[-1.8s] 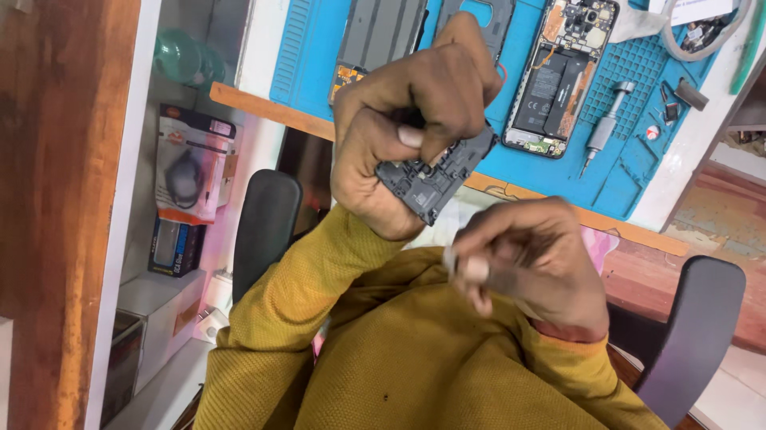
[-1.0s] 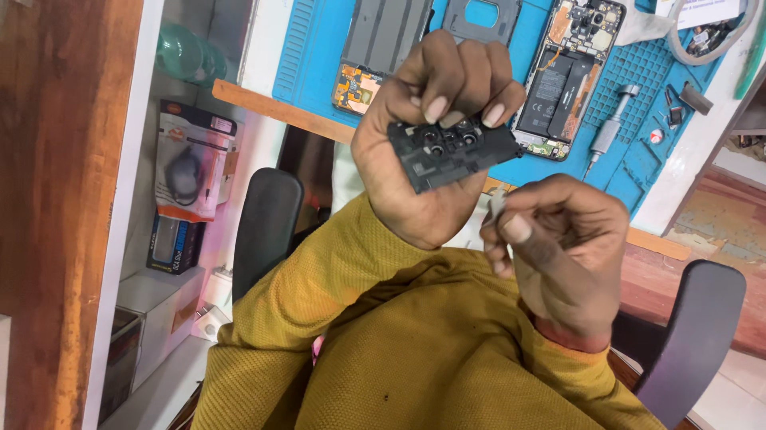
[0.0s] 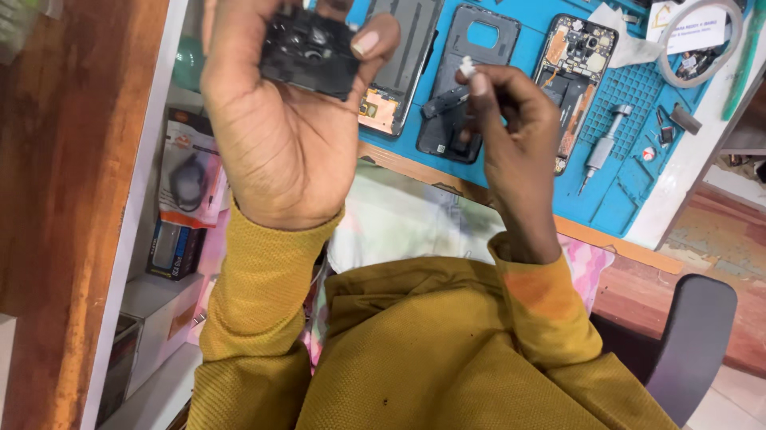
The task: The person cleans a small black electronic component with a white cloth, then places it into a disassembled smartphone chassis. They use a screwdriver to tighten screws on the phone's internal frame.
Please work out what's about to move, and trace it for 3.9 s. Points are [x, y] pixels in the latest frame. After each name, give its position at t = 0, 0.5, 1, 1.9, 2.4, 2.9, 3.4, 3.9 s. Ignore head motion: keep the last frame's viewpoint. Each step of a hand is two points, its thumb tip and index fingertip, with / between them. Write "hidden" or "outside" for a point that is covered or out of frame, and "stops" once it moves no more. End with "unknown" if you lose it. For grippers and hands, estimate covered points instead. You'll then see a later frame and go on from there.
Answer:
black camera cover plate: [309, 54] [228, 56] [423, 32] [560, 100] [550, 113] [567, 104] [623, 36] [606, 46]
small white cloth scrap: [467, 68] hidden hidden [362, 62] stops
left hand: outside/[277, 18] outside [455, 37]/outside [570, 126]/[582, 69] [557, 138]/[571, 82] [565, 123]/[592, 70] [560, 56]/[569, 8] [554, 87]/[576, 37]
right hand: [476, 77]/[462, 84] [329, 70]/[332, 49] [504, 67]/[497, 115] [640, 50]/[621, 15] [617, 52]/[620, 22] [613, 90]/[620, 54] [658, 39]/[674, 8] [636, 45]/[652, 22]

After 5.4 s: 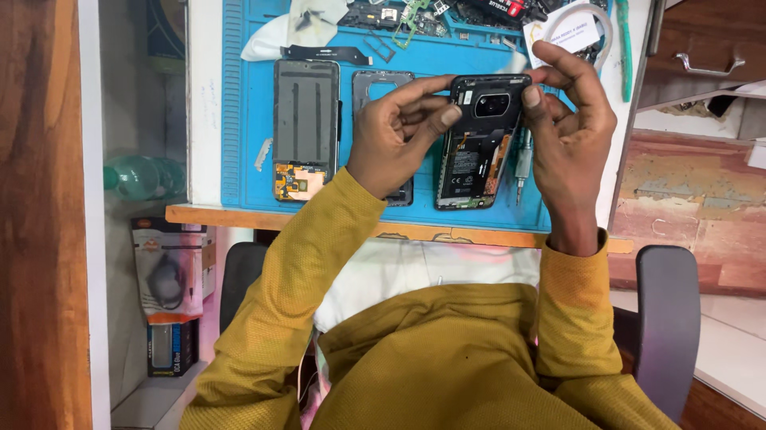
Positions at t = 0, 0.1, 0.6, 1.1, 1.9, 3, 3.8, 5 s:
black camera cover plate: [490, 104] [490, 104] [494, 116] [491, 127] [493, 145] [491, 132] [481, 134] [468, 114]
smartphone chassis with battery: [479, 141] [480, 142] [483, 149] [479, 155] [486, 165] [481, 161] [476, 163] [468, 153]
left hand: [453, 111]/[455, 82] [457, 113]/[458, 83] [458, 116]/[464, 97] [459, 121]/[464, 101] [467, 142]/[462, 120] [459, 145]/[463, 111] [452, 148]/[453, 119] [437, 126]/[444, 104]
right hand: [524, 88]/[538, 55] [525, 90]/[535, 53] [532, 96]/[514, 91] [528, 106]/[517, 106] [503, 129]/[510, 133] [514, 113]/[512, 114] [524, 112]/[502, 101] [507, 130]/[494, 99]

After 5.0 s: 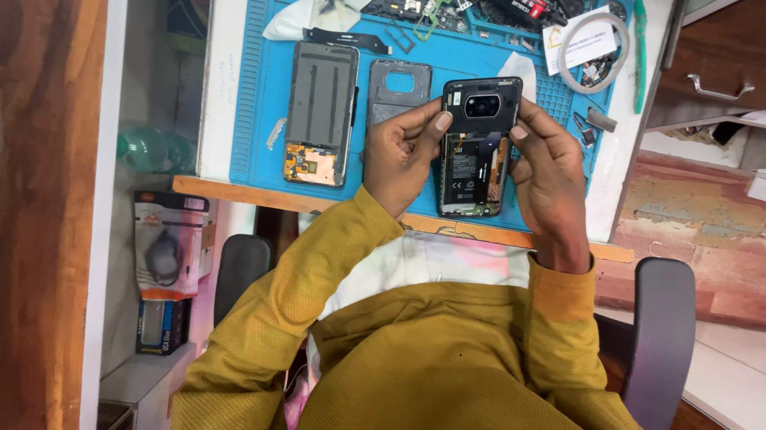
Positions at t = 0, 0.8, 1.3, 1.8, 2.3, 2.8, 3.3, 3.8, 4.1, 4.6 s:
black camera cover plate: [481, 106] [482, 106] [482, 103] [486, 92] [471, 79] stops
smartphone chassis with battery: [476, 147] [477, 147] [477, 144] [480, 136] [469, 128] [470, 120] stops
narrow black speaker module: hidden hidden hidden [380, 137] [378, 143] [388, 144] [400, 134] stops
left hand: [447, 118]/[455, 98] [450, 121]/[455, 98] [454, 128]/[456, 97] [370, 80]/[371, 57] [376, 164]/[365, 140] [384, 155]/[371, 144] [394, 150]/[396, 123] [392, 150]/[394, 128] [397, 148]/[401, 123] [394, 146]/[395, 138]
right hand: [517, 126]/[505, 95] [518, 116]/[503, 99] [515, 113]/[497, 96] [511, 105]/[499, 89] [494, 107]/[514, 67] [427, 134]/[426, 107] [433, 133]/[426, 120] stops

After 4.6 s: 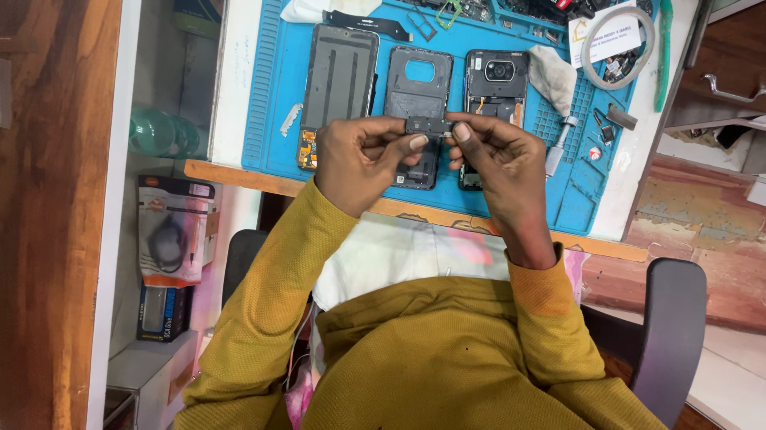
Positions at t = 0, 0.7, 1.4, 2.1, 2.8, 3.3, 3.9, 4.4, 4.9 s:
narrow black speaker module: [429, 127] [430, 133] [447, 148] [450, 130] [466, 108] [478, 105] [474, 136] [463, 156] [462, 165]
left hand: [418, 139]/[418, 130] [389, 126]/[411, 104] [440, 159]/[447, 143] [417, 141]/[408, 137] [401, 122]/[410, 117] [403, 111]/[425, 105] [283, 206]/[274, 209] [288, 223]/[273, 237] [312, 205]/[314, 193]
right hand: [458, 130]/[449, 117] [469, 142]/[464, 142] [469, 145]/[467, 150] [483, 139]/[491, 154] [498, 128]/[504, 120] [504, 122]/[515, 105] [502, 156]/[508, 165] [488, 175]/[499, 182] [485, 178]/[496, 185]

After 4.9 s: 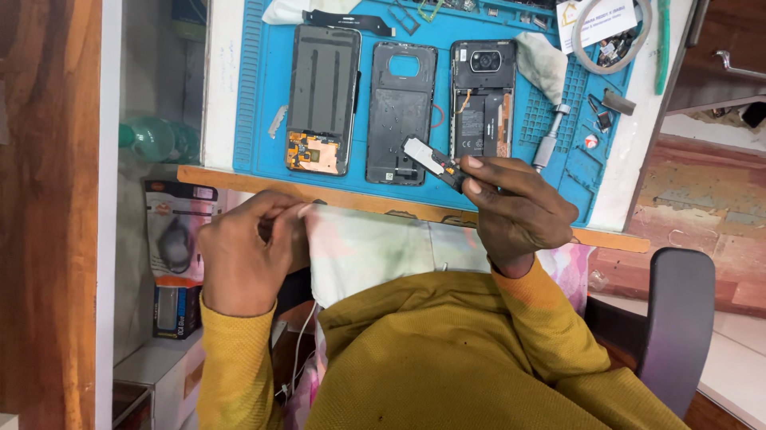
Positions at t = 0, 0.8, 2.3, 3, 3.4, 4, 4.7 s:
narrow black speaker module: [434, 162] [511, 143] [474, 174] [480, 174] [480, 179] [483, 177] [476, 179]
left hand: [293, 208]/[295, 196] [444, 180]/[443, 158] [458, 194]/[458, 174] [472, 184]/[456, 172] [472, 183]/[454, 81] [459, 177]/[480, 90] [466, 212]/[465, 184]
right hand: [461, 175]/[472, 182] [545, 144]/[542, 128] [501, 174]/[506, 162] [507, 174]/[510, 163] [505, 177]/[510, 168] [505, 175]/[513, 169] [533, 164]/[546, 143]

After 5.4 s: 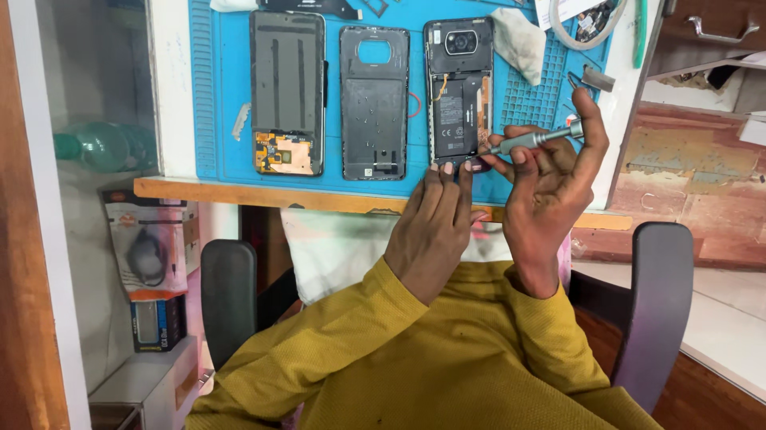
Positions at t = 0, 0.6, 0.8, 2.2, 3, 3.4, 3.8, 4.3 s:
silver precision screwdriver: [527, 141] [524, 144] [523, 142] [481, 159] [495, 157] [493, 156] [476, 166] [538, 132]
left hand: [480, 219]/[461, 166] [443, 194]/[449, 168] [441, 199]/[447, 168] [459, 187]/[447, 172] [462, 177]/[445, 181] [461, 174]/[446, 172] [461, 172]/[442, 171] [465, 173]/[455, 164]
right hand: [521, 144]/[583, 106] [518, 145]/[582, 104] [514, 145]/[577, 108] [503, 168]/[493, 132] [507, 165]/[508, 127] [503, 172]/[502, 130] [504, 180]/[482, 155] [536, 138]/[609, 78]

